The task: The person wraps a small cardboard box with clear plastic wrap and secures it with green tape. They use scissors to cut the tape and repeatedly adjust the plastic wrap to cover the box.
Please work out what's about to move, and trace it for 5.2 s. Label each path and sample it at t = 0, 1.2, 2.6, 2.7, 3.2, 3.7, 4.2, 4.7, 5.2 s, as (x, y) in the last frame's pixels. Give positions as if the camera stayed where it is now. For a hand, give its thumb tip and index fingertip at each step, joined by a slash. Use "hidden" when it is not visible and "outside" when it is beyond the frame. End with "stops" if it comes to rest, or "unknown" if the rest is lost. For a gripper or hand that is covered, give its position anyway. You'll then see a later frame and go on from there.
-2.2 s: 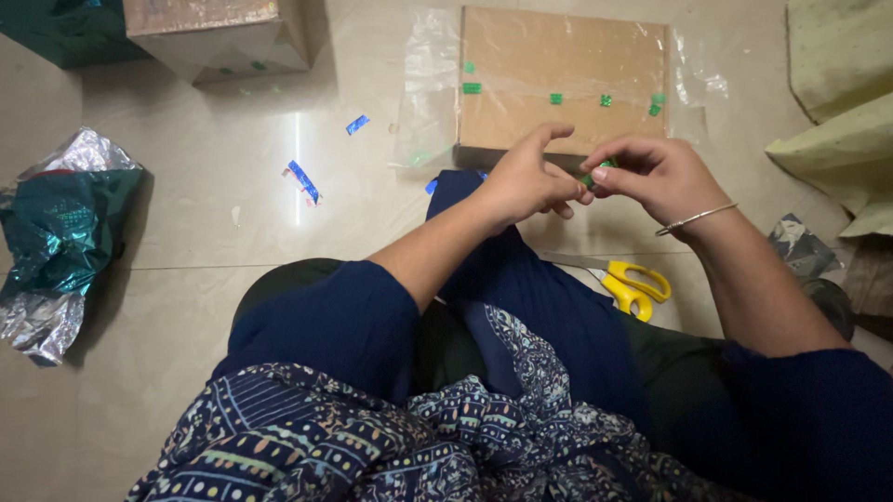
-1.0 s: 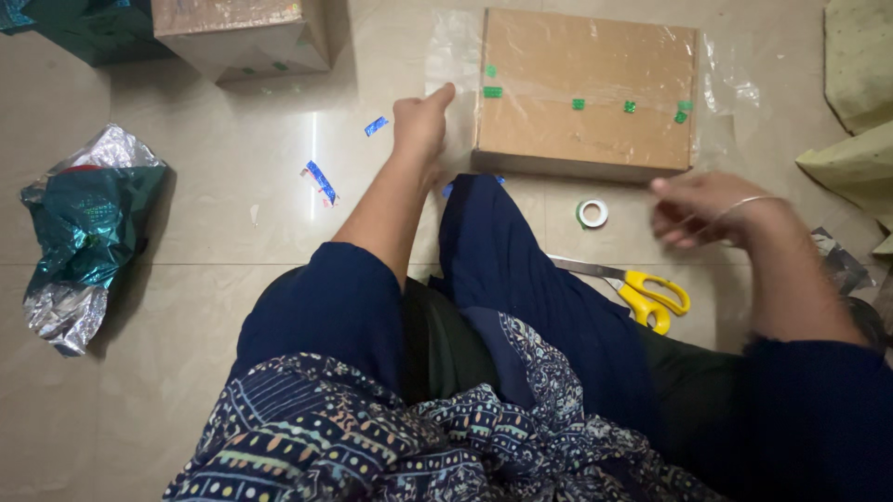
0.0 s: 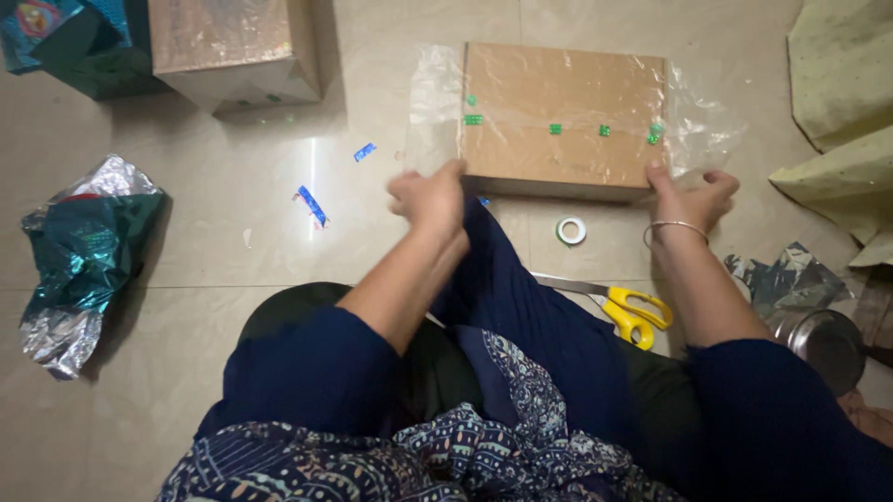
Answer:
brown cardboard box: (564, 120) (568, 120) (560, 91) (542, 86) (570, 67) (687, 164) (695, 195) (737, 199) (725, 204)
clear plastic wrap: (564, 123) (568, 124) (550, 87) (532, 78) (560, 46) (743, 66) (745, 115) (836, 111) (843, 114)
left hand: (463, 160)/(415, 175) (496, 186)/(442, 192) (476, 96)/(476, 97) (460, 79)/(453, 81) (498, 44)/(443, 35) (595, 169)/(609, 77) (614, 197)/(619, 87) (665, 160)/(642, 103) (667, 175)/(642, 113)
right hand: (653, 164)/(706, 174) (660, 158)/(653, 174) (627, 172)/(620, 174) (596, 184)/(597, 181) (634, 243)/(635, 225) (751, 234)/(763, 227) outside/(884, 155) (712, 242)/(725, 236) (694, 219)/(738, 179)

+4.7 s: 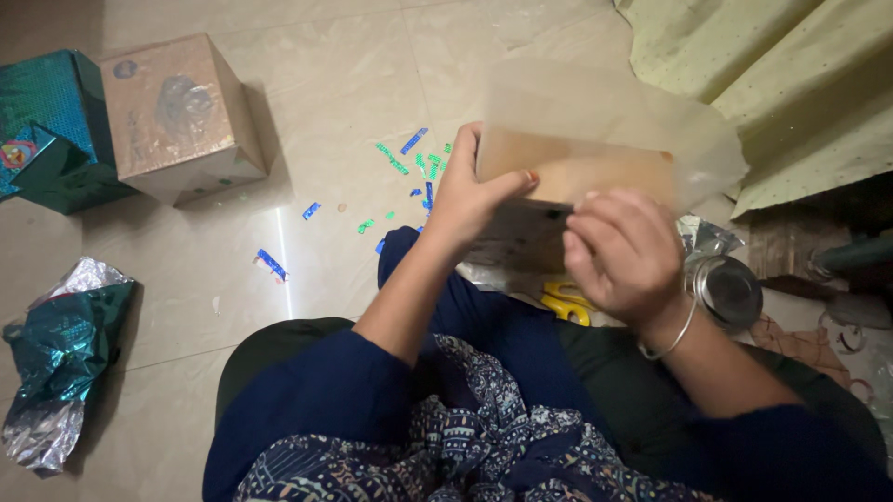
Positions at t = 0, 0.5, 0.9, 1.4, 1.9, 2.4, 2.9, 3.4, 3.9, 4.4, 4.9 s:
brown cardboard box: (565, 195) (559, 201) (551, 208) (548, 213) (549, 215) (549, 216) (547, 215) (567, 210) (568, 198) stops
clear plastic wrap: (600, 123) (605, 125) (606, 131) (606, 152) (606, 147) (607, 152) (598, 142) (596, 133) (582, 125) (589, 128) (582, 130)
green tape roll: (511, 249) (511, 249) (511, 249) (511, 249) (511, 249) (511, 249) (511, 249) (511, 249) (511, 249) (540, 253) (585, 259)
left hand: (531, 176)/(506, 135) (533, 187)/(506, 143) (515, 179)/(505, 157) (482, 158)/(492, 147) (497, 169)/(499, 148) (470, 152)/(461, 151) (473, 166)/(454, 132) (553, 225)/(562, 169) (522, 213)/(548, 167) (533, 207)/(555, 164) (535, 202)/(551, 166)
right hand: (574, 231)/(580, 224) (559, 217)/(577, 180) (535, 237)/(564, 164) (535, 240)/(555, 166) (533, 245)/(554, 169) (535, 245)/(556, 171) (533, 243)/(554, 169) (549, 230)/(587, 144) (657, 215)/(654, 215) (621, 265)/(622, 247) (621, 262)/(620, 256)

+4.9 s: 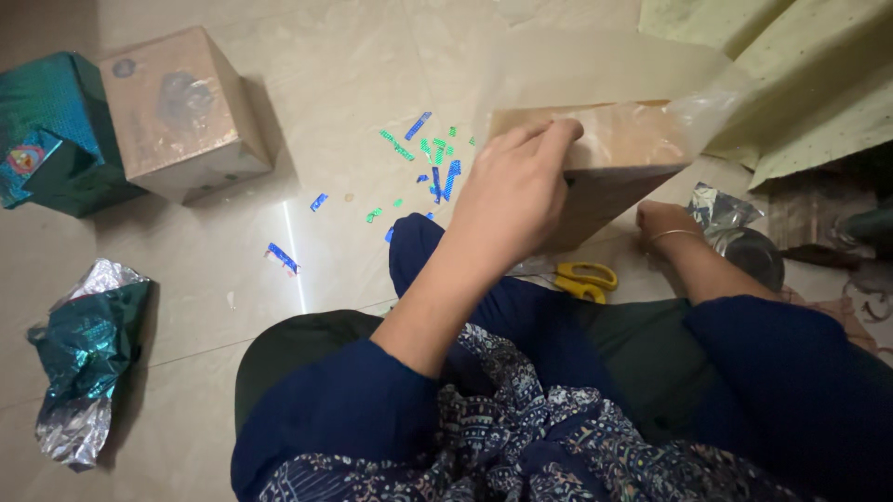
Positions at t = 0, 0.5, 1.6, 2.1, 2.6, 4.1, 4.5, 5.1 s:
clear plastic wrap: (607, 84) (611, 88) (595, 141) stops
green tape roll: (671, 230) (690, 235) (570, 104) (580, 112) (587, 131) (607, 314) (607, 323) (591, 304)
left hand: (553, 168)/(570, 127) (552, 166)/(568, 141) (558, 138)/(559, 97) (573, 145)/(564, 113) (566, 140)/(565, 123) (570, 333)/(567, 302) (572, 352)/(582, 333) (564, 342)/(586, 319)
right hand: (642, 229)/(641, 222) (715, 221)/(693, 209) (607, 104)/(600, 90) (593, 109)/(586, 96) (591, 114)/(579, 106) (597, 287)/(601, 293) (590, 298)/(593, 302) (572, 262)/(565, 272)

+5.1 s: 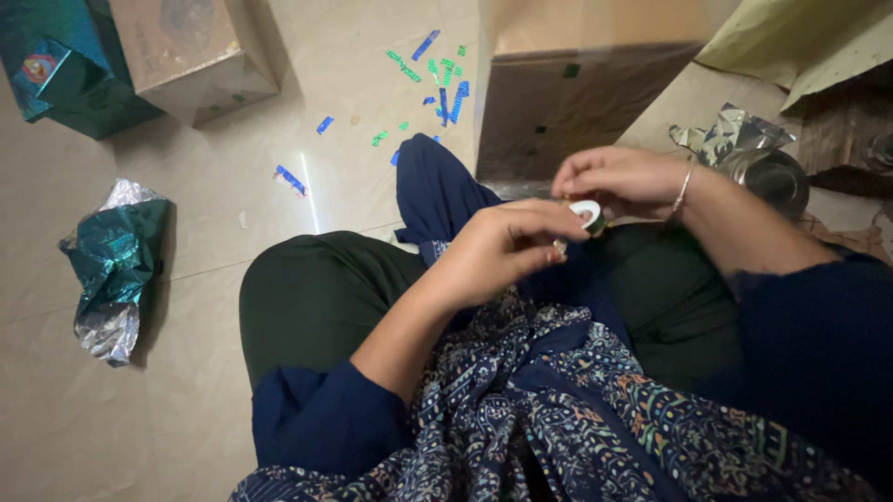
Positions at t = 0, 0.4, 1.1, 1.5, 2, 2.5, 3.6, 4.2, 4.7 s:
green tape roll: (586, 218) (519, 164) (426, 135) (387, 139) (351, 145) (374, 159) (392, 166) (374, 146) (479, 220)
yellow-handled scissors: (572, 197) (573, 196) (605, 189) (650, 189) (611, 202) (609, 217) (600, 218) (576, 257) (542, 304)
small piece of green tape: hidden hidden hidden hidden hidden hidden hidden (451, 179) (510, 233)
left hand: (555, 255)/(579, 229) (528, 213)/(536, 167) (467, 175)/(473, 131) (447, 171)/(449, 123) (417, 168)/(423, 121) (432, 178)/(443, 131) (442, 191)/(456, 146) (446, 194)/(448, 127) (498, 252)/(509, 234)
right hand: (574, 185)/(567, 196) (603, 208)/(598, 192) (637, 201)/(635, 183) (666, 218)/(667, 202) (639, 228)/(628, 212) (641, 239)/(631, 223) (628, 236)/(624, 225) (598, 285)/(611, 256) (567, 300)/(591, 289)

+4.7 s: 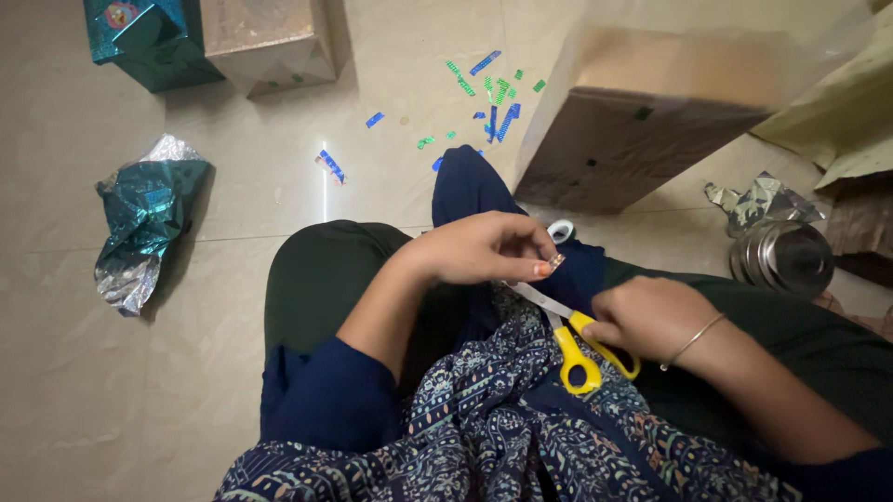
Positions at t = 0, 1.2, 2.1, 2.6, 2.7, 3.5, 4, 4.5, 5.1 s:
brown cardboard box: (645, 117) (645, 117) (661, 121) (671, 120) (670, 120) (620, 130) (614, 123) (619, 112) (616, 115)
clear plastic wrap: (687, 45) (687, 45) (655, 25) (650, 21) (649, 21) (659, 46) (648, 40) (675, 18) (687, 33)
small piece of green tape: (555, 261) (655, 205) (675, 61) (659, 78) (654, 79) (681, 21) (676, 27) hidden hidden
left hand: (542, 277)/(552, 262) (612, 252)/(609, 240) (652, 166)/(649, 96) (633, 146)/(656, 85) (634, 147)/(656, 88) (635, 66)/(615, 47) (601, 48)/(597, 42) (611, 34)/(620, 22) (634, 50)/(629, 22)
right hand: (590, 337)/(614, 331) (677, 207)/(677, 202) (691, 55)/(693, 48) (673, 72)/(676, 71) (668, 73)/(670, 70) (683, 27)/(706, 14) (682, 33)/(696, 23) (669, 98)/(686, 86) (656, 111)/(680, 99)

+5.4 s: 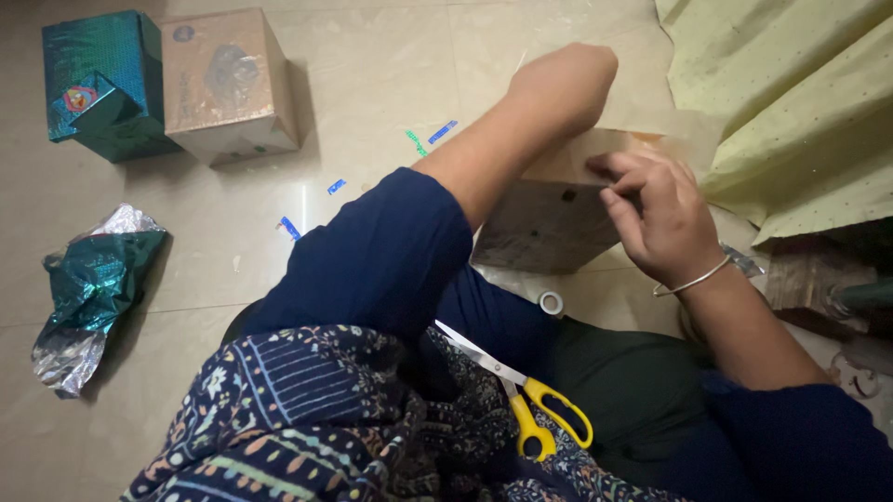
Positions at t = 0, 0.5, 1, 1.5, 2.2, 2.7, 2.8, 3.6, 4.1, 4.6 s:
brown cardboard box: (571, 195) (567, 200) (578, 197) (595, 201) stops
clear plastic wrap: (632, 119) (632, 126) (626, 101) (591, 105) (581, 111) (576, 111) (575, 112) (580, 110) stops
small piece of green tape: hidden hidden hidden (629, 117) (613, 156) (609, 152) stops
left hand: (579, 90)/(587, 89) (579, 109)/(591, 95) (586, 78)/(601, 39) (621, 258)/(612, 161) (606, 260)/(624, 167) (600, 238)/(624, 164) (600, 229)/(625, 163) (600, 220)/(626, 164) stops
right hand: (606, 192)/(623, 184) (598, 187)/(615, 176) (608, 147)/(625, 131) (636, 118)/(652, 108) (626, 151)/(627, 157) (612, 148)/(618, 147) (612, 148)/(619, 143) (623, 136)/(624, 148) (616, 139)/(615, 152) (618, 147)/(624, 153)

